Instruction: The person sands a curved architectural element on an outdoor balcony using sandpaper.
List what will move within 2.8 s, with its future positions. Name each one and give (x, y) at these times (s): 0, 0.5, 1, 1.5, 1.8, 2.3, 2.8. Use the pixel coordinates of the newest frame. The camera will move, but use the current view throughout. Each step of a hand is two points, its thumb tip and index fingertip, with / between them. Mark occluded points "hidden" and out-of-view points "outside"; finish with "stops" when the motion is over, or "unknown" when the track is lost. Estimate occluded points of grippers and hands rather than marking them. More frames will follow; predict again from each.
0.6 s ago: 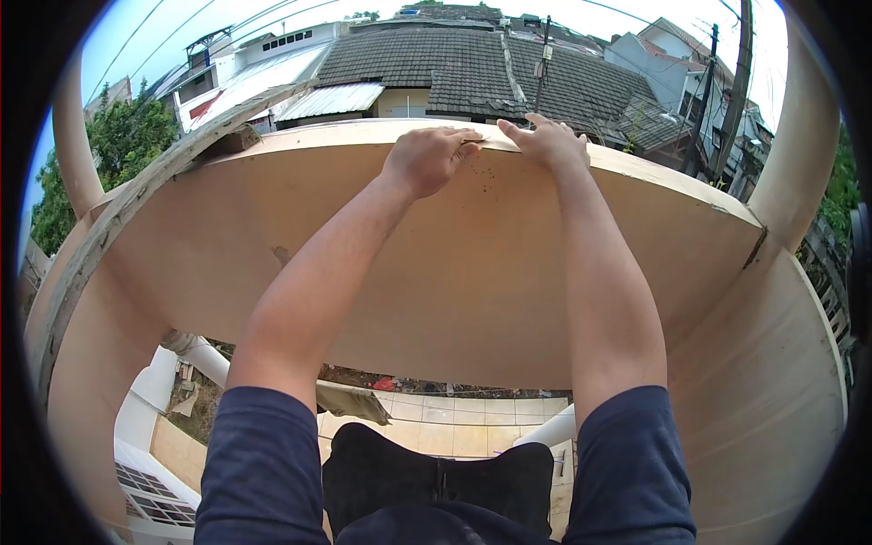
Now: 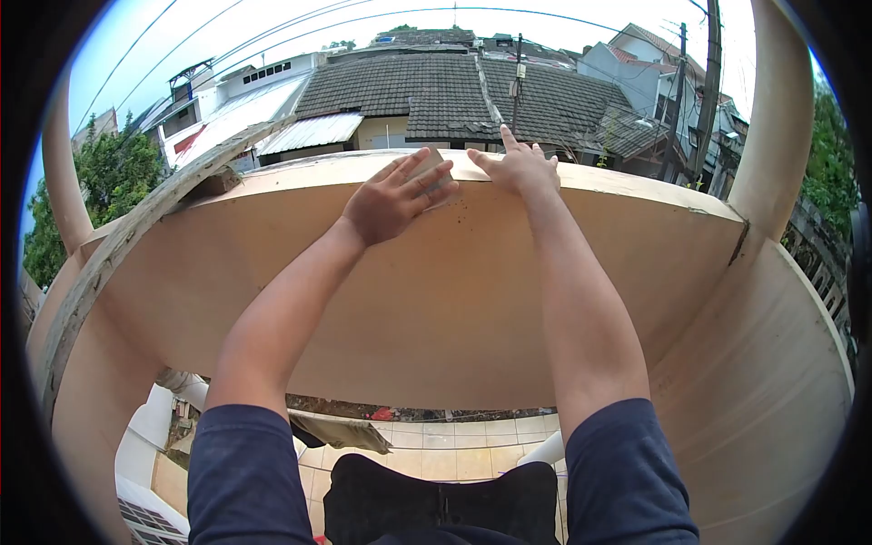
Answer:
small gray-brown sandpaper piece: (433, 180) (437, 241) (434, 226) (423, 193) (427, 238) (433, 226) (428, 211)
left hand: (426, 199)/(453, 179) (433, 257)/(456, 246) (428, 241)/(453, 230) (421, 215)/(443, 197) (424, 255)/(447, 241) (434, 246)/(455, 226) (424, 230)/(447, 212)
right hand: (468, 156)/(508, 130) (469, 155)/(507, 132) (468, 156)/(502, 143) (469, 153)/(497, 159) (472, 154)/(495, 158) (473, 152)/(495, 162) (469, 150)/(499, 165)

